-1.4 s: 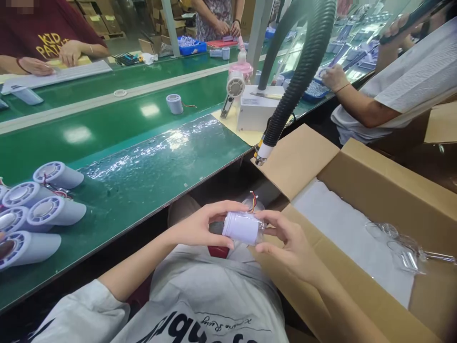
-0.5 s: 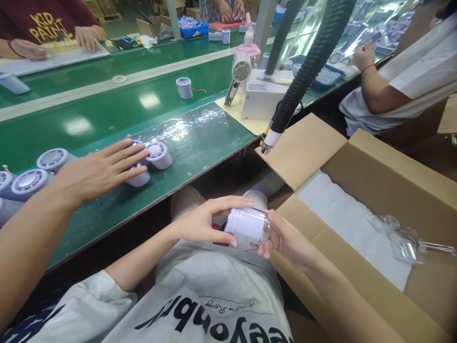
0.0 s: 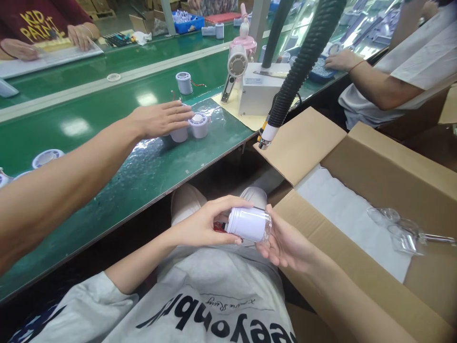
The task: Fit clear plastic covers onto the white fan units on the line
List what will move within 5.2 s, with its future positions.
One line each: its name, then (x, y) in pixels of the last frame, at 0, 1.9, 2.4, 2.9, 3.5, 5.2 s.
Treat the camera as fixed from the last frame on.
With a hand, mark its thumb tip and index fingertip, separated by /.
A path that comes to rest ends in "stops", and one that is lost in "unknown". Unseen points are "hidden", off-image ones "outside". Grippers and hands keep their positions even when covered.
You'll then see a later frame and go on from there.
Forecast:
white fan unit: (248, 224) hidden (179, 69) stops
white fan unit: (199, 125) (199, 125) (196, 124) (209, 116) (243, 202) (233, 234)
clear plastic cover: hidden hidden hidden (359, 188) (254, 274) (257, 225)

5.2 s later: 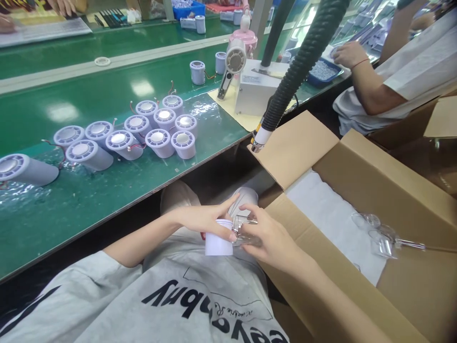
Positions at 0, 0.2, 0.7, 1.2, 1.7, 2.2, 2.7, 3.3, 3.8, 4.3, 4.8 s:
white fan unit: (219, 238) (225, 227) (223, 230) (229, 220) (240, 220) (240, 220) (242, 224) (240, 226) (215, 206) (228, 203) (213, 206)
clear plastic cover: (244, 229) (248, 232) (250, 220) (249, 226) (253, 222) (255, 224) (259, 228) (261, 231) (344, 241) hidden hidden
left hand: (235, 238)/(242, 194) (235, 231)/(241, 208) (234, 223)/(238, 228) (241, 221)/(241, 215) (241, 241)/(250, 205) (237, 243)/(249, 203) (237, 248)/(249, 206) (235, 250)/(247, 203) (228, 220)/(232, 196) (251, 200)/(254, 200) (238, 193)/(239, 193)
right hand: (245, 242)/(238, 237) (239, 246)/(242, 235) (245, 229)/(243, 218) (237, 236)/(241, 231) (259, 214)/(259, 224) (251, 239)/(251, 214) (256, 236)/(254, 214) (255, 241)/(255, 217) (354, 252)/(360, 235) unknown

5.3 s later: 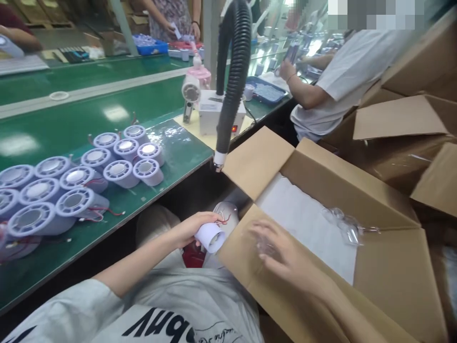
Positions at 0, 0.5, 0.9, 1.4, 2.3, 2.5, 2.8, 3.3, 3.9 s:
white fan unit: (210, 236) (202, 248) (209, 245) (206, 247) (205, 256) (206, 254) (214, 206) (212, 182) (203, 236)
clear plastic cover: (264, 244) (226, 243) (226, 245) (225, 247) (226, 254) (227, 253) (226, 213) (221, 188) (223, 236)
left hand: (221, 219)/(226, 222) (215, 248)/(217, 237) (215, 268)/(222, 227) (210, 269)/(218, 224) (206, 284)/(218, 233) (205, 281)/(217, 227) (214, 220)/(217, 189) (211, 191)/(214, 171) (201, 261)/(214, 213)
right hand: (265, 249)/(251, 231) (222, 255)/(221, 262) (229, 234)/(237, 247) (224, 261)/(220, 240) (224, 259)/(223, 239) (227, 248)/(223, 238) (230, 207)/(227, 202) (225, 184)/(221, 181) (221, 252)/(219, 228)

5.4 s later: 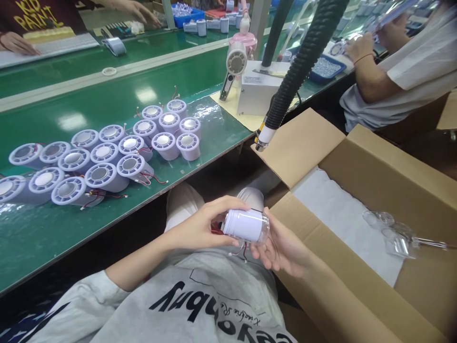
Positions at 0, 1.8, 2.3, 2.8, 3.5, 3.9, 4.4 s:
white fan unit: (243, 225) hidden (197, 62) stops
white fan unit: (176, 108) (176, 108) (176, 108) (216, 135) (239, 221) (234, 219) (245, 215)
right hand: (260, 206)/(241, 239) (316, 218)/(326, 229) unknown

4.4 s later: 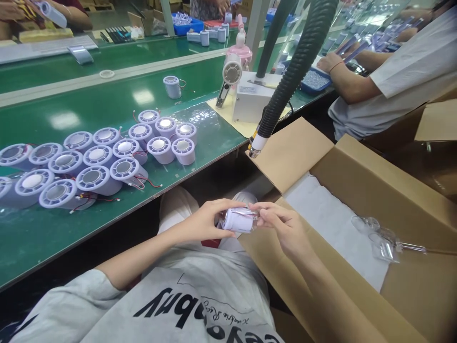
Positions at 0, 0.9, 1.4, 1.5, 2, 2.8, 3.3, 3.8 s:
white fan unit: (239, 220) (242, 204) (244, 164) (240, 174) (239, 215) (238, 223) (240, 225) (236, 220)
clear plastic cover: (252, 220) (258, 209) (256, 171) (253, 178) (256, 218) (256, 226) (259, 229) (249, 224)
left hand: (239, 239)/(247, 207) (242, 215)/(246, 185) (245, 169)/(245, 154) (240, 180)/(241, 161) (233, 237)/(248, 199) (232, 247)/(249, 203) (234, 250)/(248, 208) (234, 231)/(241, 200)
right hand: (259, 214)/(256, 228) (254, 217)/(256, 201) (251, 176)/(255, 167) (248, 184)/(252, 174) (252, 225)/(251, 206) (259, 205)/(248, 220) (255, 205)/(248, 244) (245, 238)/(242, 221)

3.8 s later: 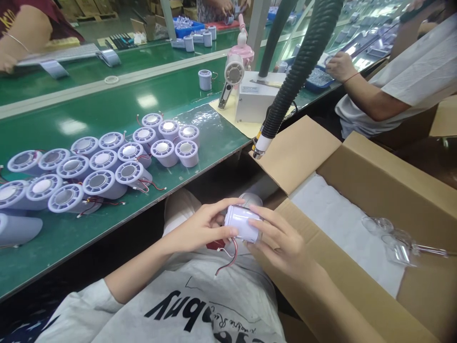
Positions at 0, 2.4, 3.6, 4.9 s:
white fan unit: (241, 223) (185, 87) stops
white fan unit: (189, 133) (221, 181) (244, 220) (247, 233)
clear plastic cover: hidden (309, 217) (258, 222) (266, 237)
left hand: (240, 234)/(246, 202) (216, 157)/(233, 176) (246, 237)/(250, 205) (243, 257)/(256, 213)
right hand: (251, 241)/(248, 224) (317, 214)/(298, 206) (255, 234)/(252, 220) (266, 223)/(256, 227)

